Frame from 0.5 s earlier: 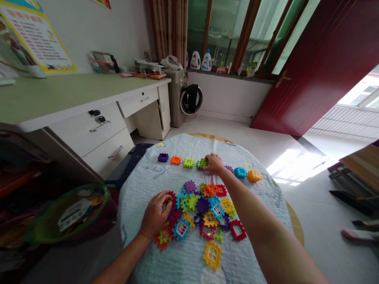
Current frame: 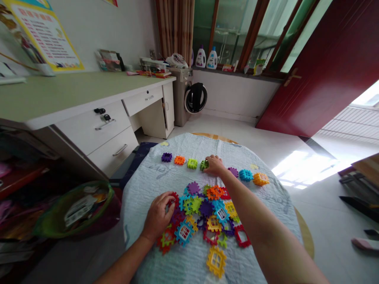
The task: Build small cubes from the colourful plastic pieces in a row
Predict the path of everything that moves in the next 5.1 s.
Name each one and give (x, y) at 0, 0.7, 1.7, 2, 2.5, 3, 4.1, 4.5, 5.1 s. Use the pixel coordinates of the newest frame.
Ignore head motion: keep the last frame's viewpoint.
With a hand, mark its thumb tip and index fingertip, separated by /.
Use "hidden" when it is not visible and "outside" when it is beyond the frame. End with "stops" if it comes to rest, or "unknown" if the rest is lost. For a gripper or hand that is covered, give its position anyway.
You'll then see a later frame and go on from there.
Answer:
orange plastic piece: (217, 191) (217, 191) (217, 191) (217, 191) (217, 191) (233, 194) (246, 206) stops
orange window piece: (213, 194) (213, 194) (213, 194) (213, 194) (213, 194) (213, 194) (217, 193) (254, 198) (245, 204)
right hand: (204, 171)/(206, 162) (222, 179)/(222, 167) (247, 213)/(245, 206) (247, 214)/(245, 206) (229, 201)/(221, 189) (241, 195)/(236, 192) (216, 199)/(216, 187) (248, 198)/(254, 191) (243, 208)/(248, 204)

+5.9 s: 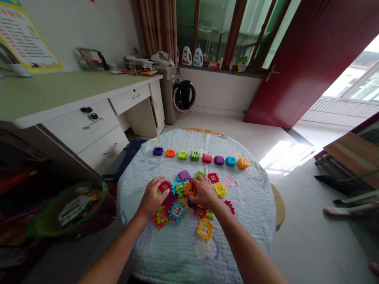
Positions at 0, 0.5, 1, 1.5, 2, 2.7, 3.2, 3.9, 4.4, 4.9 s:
orange plastic piece: (191, 189) (187, 191) (186, 188) (181, 172) (171, 150) stops
orange window piece: (191, 189) (187, 191) (186, 187) (181, 172) (171, 150) stops
red window piece: (165, 187) (165, 187) (165, 187) (165, 187) (165, 187) (165, 187) (165, 187) (164, 186) (162, 176) (194, 189)
left hand: (168, 189)/(169, 182) (189, 198)/(189, 186) (184, 194)/(188, 183) (179, 179)/(182, 169) (169, 155)/(171, 149) (169, 159)/(173, 152) (169, 158)/(175, 150) (162, 192)/(169, 181) (163, 177)/(165, 174) (181, 177)/(183, 170)
right hand: (189, 196)/(190, 187) (188, 199)/(186, 183) (190, 196)/(189, 182) (217, 182)/(218, 172) (231, 183)/(233, 179) stops

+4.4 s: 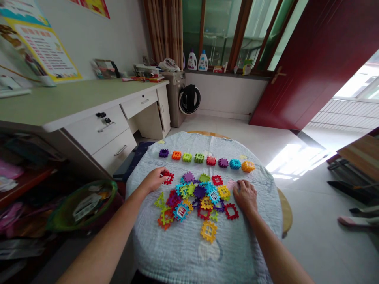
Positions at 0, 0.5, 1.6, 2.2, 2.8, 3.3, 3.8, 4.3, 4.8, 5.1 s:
red window piece: (168, 177) (198, 191) (223, 174) (233, 179) (233, 179) (233, 179) (232, 181) (231, 181) (211, 159) (209, 158)
red frame piece: (217, 181) (217, 181) (217, 181) (217, 180) (218, 179) (231, 173) (232, 181) (232, 180) (212, 159) (210, 158)
left hand: (168, 178)/(170, 175) (185, 179)/(188, 172) (164, 183)/(166, 182) stops
right hand: (236, 187)/(237, 182) (237, 187)/(238, 183) (222, 179)/(223, 172) (217, 184)/(216, 176) (216, 181)/(217, 178) (227, 177)/(229, 170) (231, 186)/(232, 179) (231, 186)/(232, 179) (213, 164)/(214, 158) (210, 164)/(211, 158)

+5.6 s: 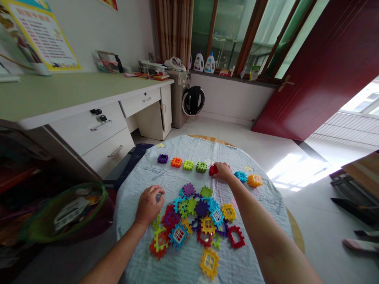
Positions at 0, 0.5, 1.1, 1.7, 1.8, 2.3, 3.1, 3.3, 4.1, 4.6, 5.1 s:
yellow window piece: (229, 212) (229, 212) (229, 212) (229, 212) (229, 212) (229, 212) (229, 212) (229, 212) (229, 212) (244, 209) (239, 208)
left hand: (161, 196)/(164, 194) (161, 196)/(164, 194) (163, 197)/(165, 195) (183, 211)/(184, 199) (186, 212)/(191, 199) (192, 218)/(198, 214) (170, 210)/(170, 201) (177, 214)/(179, 203) (165, 204)/(165, 201) stops
right hand: (214, 176)/(214, 168) (227, 195)/(227, 186) (237, 206)/(233, 205) (236, 207)/(234, 205) (236, 207)/(234, 206) (235, 206)/(234, 207) (235, 206)/(234, 206) (234, 207)/(234, 206) (237, 211)/(234, 208) (246, 208)/(246, 208) (241, 215)/(239, 209)

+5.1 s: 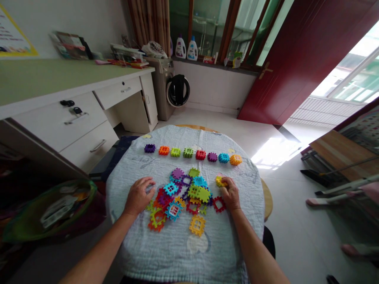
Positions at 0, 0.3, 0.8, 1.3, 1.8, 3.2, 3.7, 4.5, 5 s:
yellow window piece: (221, 181) (219, 183) (216, 194) stops
lime frame piece: (222, 184) (222, 184) (220, 182) (220, 183) (226, 186) (225, 187) (225, 187) (225, 187) (187, 156)
solid lime piece: (204, 194) (204, 194) (204, 194) (204, 194) (204, 194) (210, 194) (229, 183) (225, 185) (187, 155)
right hand: (223, 187)/(221, 183) (225, 183)/(223, 180) (223, 185)/(219, 188) (222, 188)/(218, 178) (225, 184)/(225, 179) (209, 200)/(205, 188) (226, 185)/(228, 178) (226, 191)/(226, 182) (187, 163)/(188, 153)

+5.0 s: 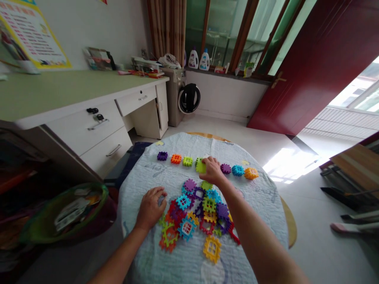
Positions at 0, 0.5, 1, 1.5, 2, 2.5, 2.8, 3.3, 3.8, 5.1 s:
lime frame piece: (201, 167) (186, 160) stops
solid lime piece: (201, 166) (186, 159) stops
blue window piece: (184, 202) (184, 202) (184, 202) (184, 202) (184, 202) (184, 202) (184, 202) (183, 202) (186, 188) (186, 181)
solid purple piece: (189, 185) (189, 185) (189, 185) (189, 185) (189, 185) (201, 195) hidden hidden hidden hidden
left hand: (164, 199)/(166, 196) (163, 199)/(166, 197) (163, 199)/(166, 197) (166, 194)/(167, 195) (163, 189)/(166, 188) stops
right hand: (201, 174)/(202, 164) (187, 164)/(188, 157) (192, 165)/(193, 156) (181, 214)/(181, 205) (189, 191)/(190, 182) (198, 203)/(201, 192) (191, 208)/(180, 195) (184, 209)/(179, 195) (186, 192)/(189, 184) (185, 187)/(188, 178)

